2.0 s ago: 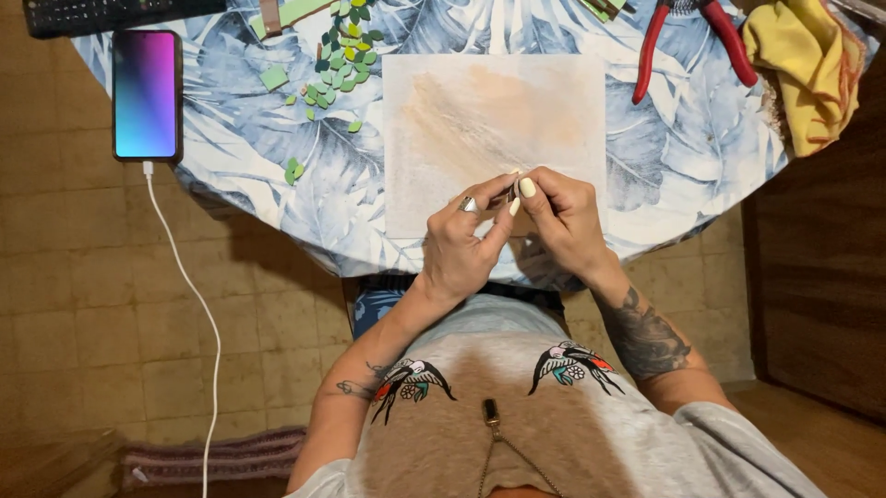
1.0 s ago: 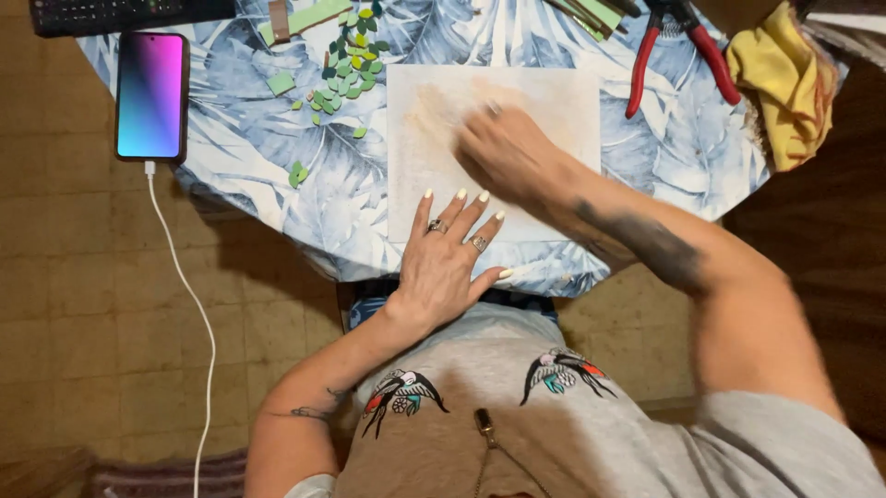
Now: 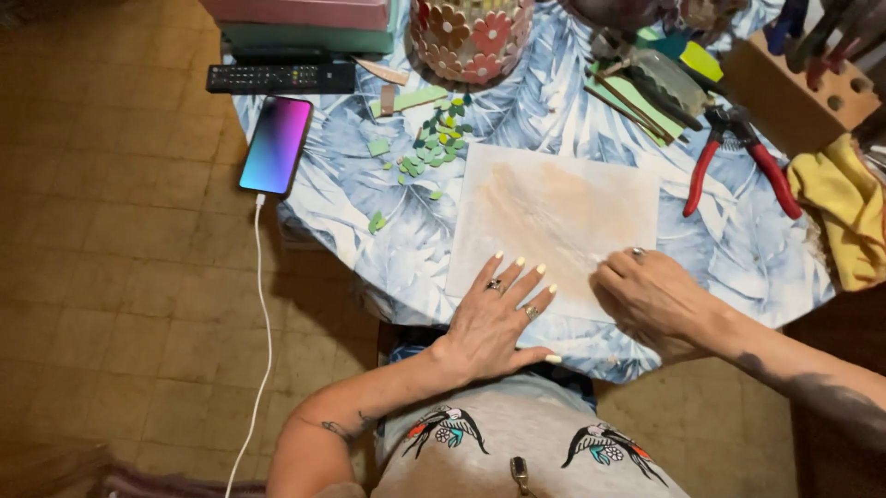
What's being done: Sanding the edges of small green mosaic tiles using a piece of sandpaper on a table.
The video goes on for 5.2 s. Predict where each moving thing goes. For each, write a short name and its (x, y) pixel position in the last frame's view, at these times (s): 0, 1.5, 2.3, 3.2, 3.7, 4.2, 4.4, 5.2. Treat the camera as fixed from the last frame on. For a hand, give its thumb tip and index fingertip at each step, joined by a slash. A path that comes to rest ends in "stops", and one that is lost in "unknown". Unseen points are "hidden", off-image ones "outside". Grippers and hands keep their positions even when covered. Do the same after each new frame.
left hand: (554, 357)/(552, 292) (551, 365)/(555, 290) (551, 364)/(556, 290) (549, 367)/(555, 291) (547, 370)/(554, 293) (550, 367)/(557, 292) (555, 368)/(558, 294) (601, 287)/(602, 268)
right hand: (602, 291)/(607, 284) (597, 283)/(605, 280) (578, 271)/(589, 268) (511, 210)/(521, 203) (619, 312)/(621, 301) (522, 215)/(528, 210) (628, 296)/(622, 283) (612, 267)/(616, 294)

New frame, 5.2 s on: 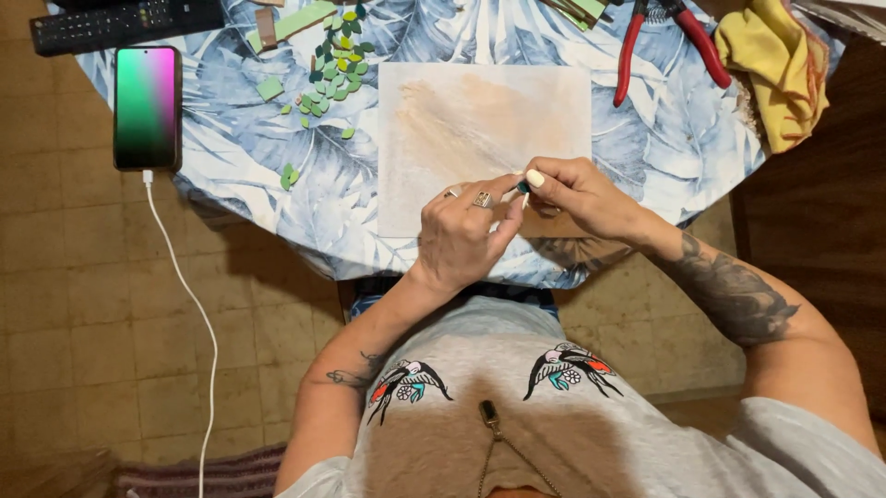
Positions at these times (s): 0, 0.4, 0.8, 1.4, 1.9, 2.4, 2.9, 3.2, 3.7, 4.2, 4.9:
left hand: (522, 200)/(519, 180) (512, 242)/(503, 197) (506, 264)/(502, 204) (517, 278)/(501, 206) (511, 281)/(498, 209) (511, 279)/(497, 208) (511, 283)/(497, 208) (514, 281)/(496, 208) (510, 211)/(501, 199) (501, 172)/(515, 178) (503, 202)/(507, 182)
right hand: (531, 177)/(541, 205) (561, 193)/(570, 189) (416, 95)/(430, 96) (479, 168)/(487, 160) (544, 221)/(550, 212) (419, 123)/(432, 120) (483, 178)/(487, 166) (437, 143)/(442, 132) (540, 190)/(540, 196) (515, 185)/(504, 202) (521, 180)/(512, 202)

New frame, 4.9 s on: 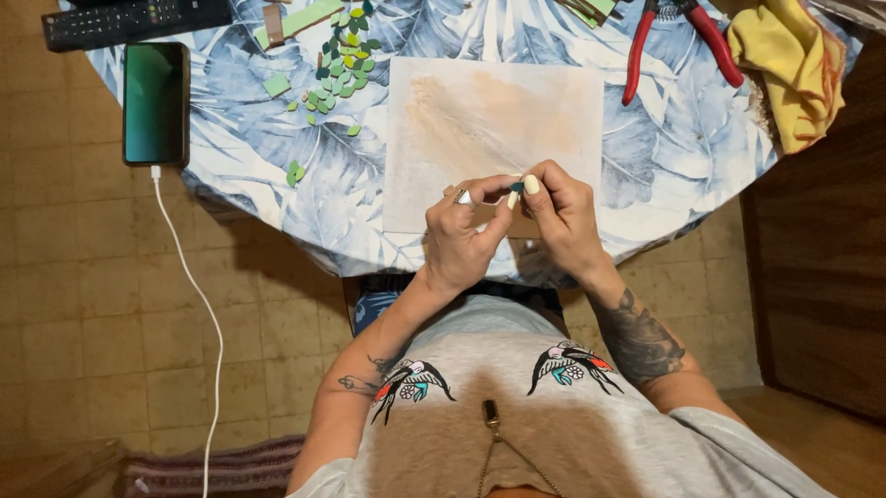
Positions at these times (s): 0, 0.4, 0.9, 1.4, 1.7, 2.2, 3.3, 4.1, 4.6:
dark teal leaf-shaped mosaic tile: (518, 188) (519, 190) (506, 197) (494, 204) hidden hidden hidden (551, 189) (521, 193)
left hand: (509, 199)/(513, 178) (509, 204)/(514, 187) (501, 188)/(505, 205) (480, 185)/(482, 212) (504, 256)/(497, 212) (504, 269)/(494, 211) (510, 282)/(494, 211) (512, 232)/(504, 187) (512, 207)/(520, 187)
right hand: (528, 177)/(518, 199) (526, 183)/(529, 214) (513, 190)/(511, 218) (506, 193)/(509, 220) (543, 198)/(555, 200) (438, 127)/(461, 141) (513, 193)/(527, 189) (558, 194)/(568, 203) (526, 180)/(532, 206)

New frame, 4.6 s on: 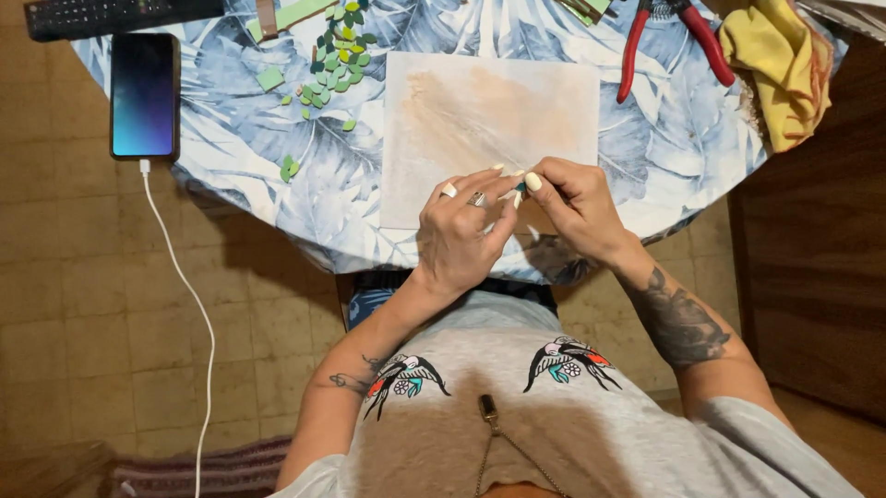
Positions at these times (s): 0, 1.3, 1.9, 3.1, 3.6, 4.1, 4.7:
left hand: (512, 201)/(520, 181) (508, 253)/(498, 206) (514, 267)/(496, 205) (528, 183)/(531, 173) (498, 195)/(522, 163) (500, 193)/(519, 163) (505, 194)/(522, 167)
right hand: (527, 174)/(532, 200) (527, 194)/(538, 189) (549, 204)/(558, 199) (525, 180)/(504, 197) (523, 180)/(504, 195) (518, 182)/(502, 194) (520, 189)/(502, 206)

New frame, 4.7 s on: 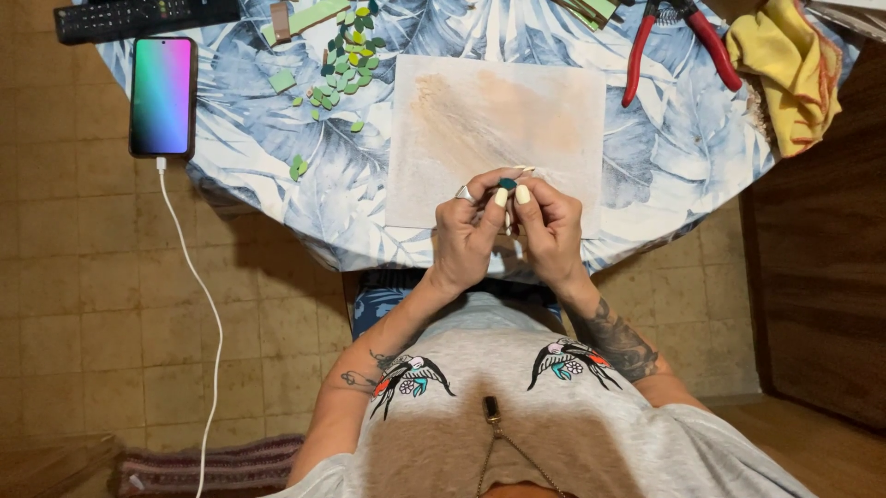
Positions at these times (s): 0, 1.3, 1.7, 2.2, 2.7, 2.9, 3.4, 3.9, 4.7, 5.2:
dark teal leaf-shaped mosaic tile: (507, 184) (517, 193) hidden hidden hidden hidden (526, 199) hidden hidden hidden
left hand: (504, 190)/(521, 164) (503, 226)/(496, 181) (486, 252)/(488, 205) (495, 255)/(487, 207) (494, 256)/(487, 207) (496, 250)/(490, 207) (511, 216)/(528, 180) (517, 239)/(513, 194) (504, 272)/(495, 214) (507, 282)/(498, 216)
right hand: (520, 187)/(502, 203) (521, 190)/(525, 196) (443, 106)/(453, 119) (542, 205)/(551, 204) (486, 165)/(495, 158) (600, 188)/(609, 186) (530, 197)/(530, 216) (540, 201)/(549, 201) (511, 192)/(519, 191) (429, 102)/(434, 96)

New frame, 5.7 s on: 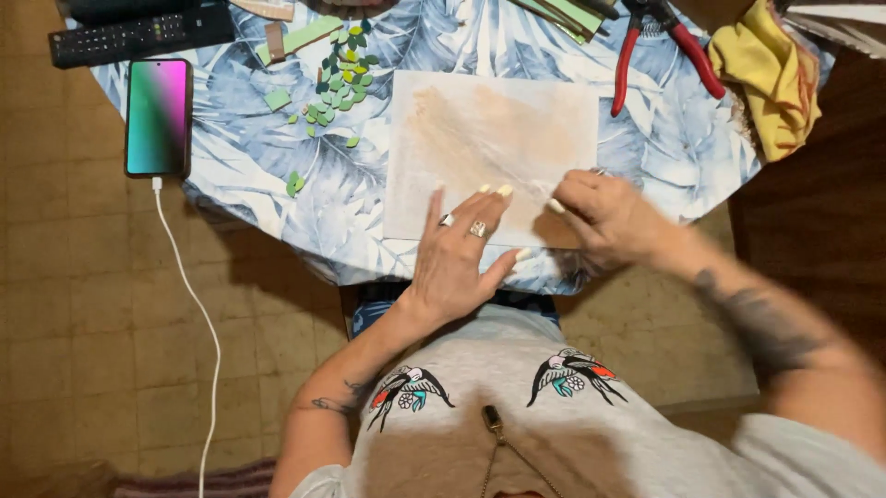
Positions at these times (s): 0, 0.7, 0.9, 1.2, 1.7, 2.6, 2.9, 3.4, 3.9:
dark teal leaf-shaped mosaic tile: hidden hidden hidden (514, 200) (507, 202) (300, 186) (302, 185) (290, 194) (289, 193)
left hand: (520, 253)/(510, 197) (514, 206)/(532, 172) (512, 206)/(527, 175) (508, 210)/(524, 179) (504, 215)/(516, 184) (404, 248)/(418, 221) (409, 241)/(421, 222) (405, 243)/(417, 223) (404, 248)/(420, 224)
right hand: (553, 213)/(564, 213) (511, 191)/(521, 212) (507, 182)/(511, 220) (527, 184)/(518, 225) (533, 188)/(514, 223) (295, 178)/(312, 168) (310, 191)/(313, 168) (306, 200)/(303, 185) (319, 157)/(329, 148)

